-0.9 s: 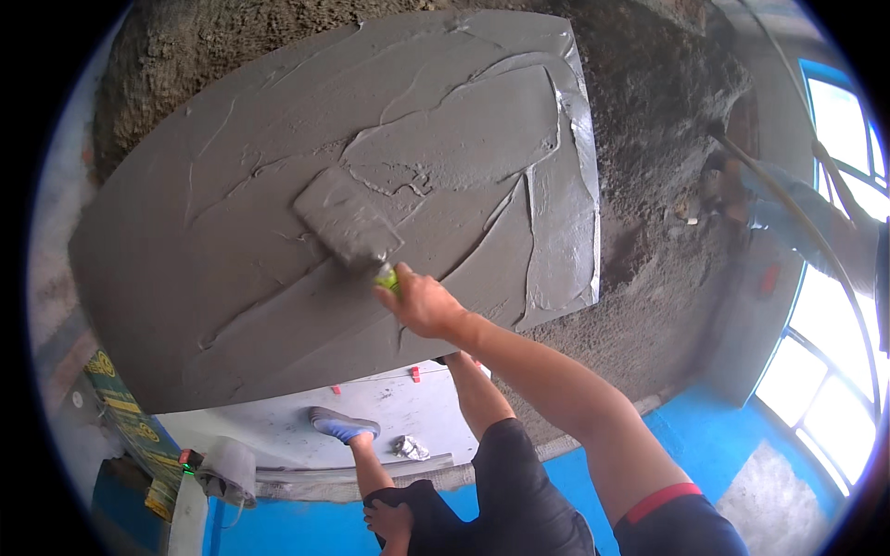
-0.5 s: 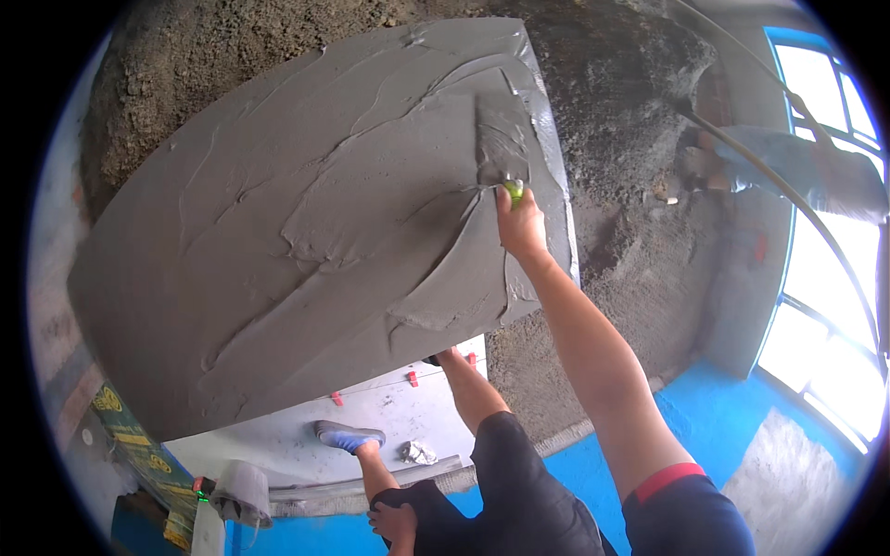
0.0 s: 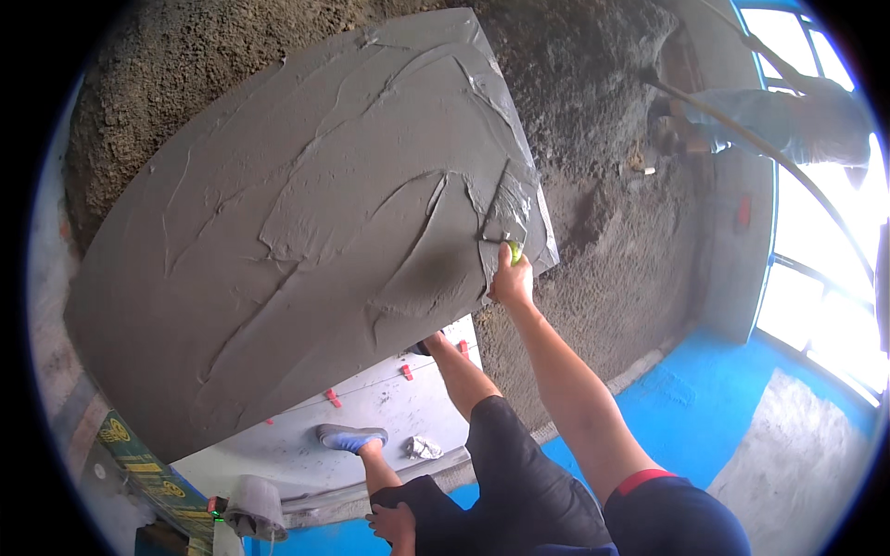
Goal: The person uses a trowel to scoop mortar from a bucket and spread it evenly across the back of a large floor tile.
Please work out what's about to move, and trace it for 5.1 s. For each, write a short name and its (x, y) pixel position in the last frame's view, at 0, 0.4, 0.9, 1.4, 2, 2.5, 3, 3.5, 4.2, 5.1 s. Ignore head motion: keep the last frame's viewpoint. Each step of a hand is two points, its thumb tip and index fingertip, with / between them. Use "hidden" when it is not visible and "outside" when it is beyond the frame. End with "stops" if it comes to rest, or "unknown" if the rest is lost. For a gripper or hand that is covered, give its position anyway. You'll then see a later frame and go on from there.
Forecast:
metal trowel with yellow-green handle: (510, 215) (516, 271) (484, 185) (522, 255) (286, 374) (525, 284) (536, 261) (253, 336) (235, 408) (520, 255)
right hand: (502, 245)/(502, 262) (506, 294)/(498, 307) (474, 198)/(455, 210) (519, 287)/(511, 304) (312, 414)/(332, 405) (516, 325)/(520, 332) (542, 298)/(532, 315) (273, 374)/(299, 368) (265, 438)/(279, 426) (521, 281)/(511, 299)

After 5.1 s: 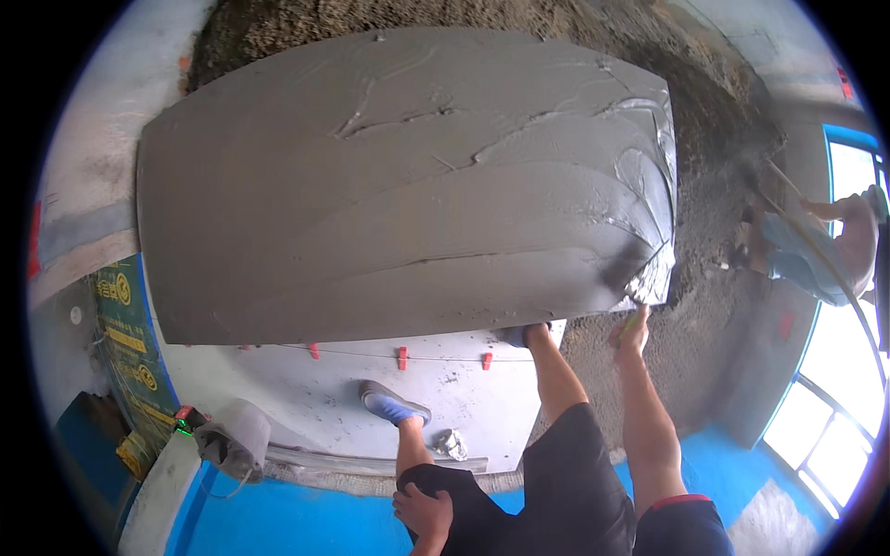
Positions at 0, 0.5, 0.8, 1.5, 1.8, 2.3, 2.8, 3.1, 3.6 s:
metal trowel with yellow-green handle: (649, 281) (348, 152) (217, 297) (398, 86) (587, 83) (624, 118) (272, 214) (232, 336) (363, 302)
left hand: (437, 496)/(410, 489) (444, 498)/(420, 494) (440, 498)/(419, 493) (441, 491)/(416, 489) (466, 486)/(432, 485) (479, 484)/(456, 485) (451, 490)/(437, 488) (414, 501)/(405, 498) (433, 511)/(424, 505)
right hand: (644, 302)/(628, 316) (362, 173)/(370, 200) (234, 323)/(253, 307) (399, 117)/(426, 124) (584, 106)/(588, 126) (643, 140)/(633, 162) (295, 240)/(319, 244) (249, 358)/(273, 344) (368, 346)/(383, 351)

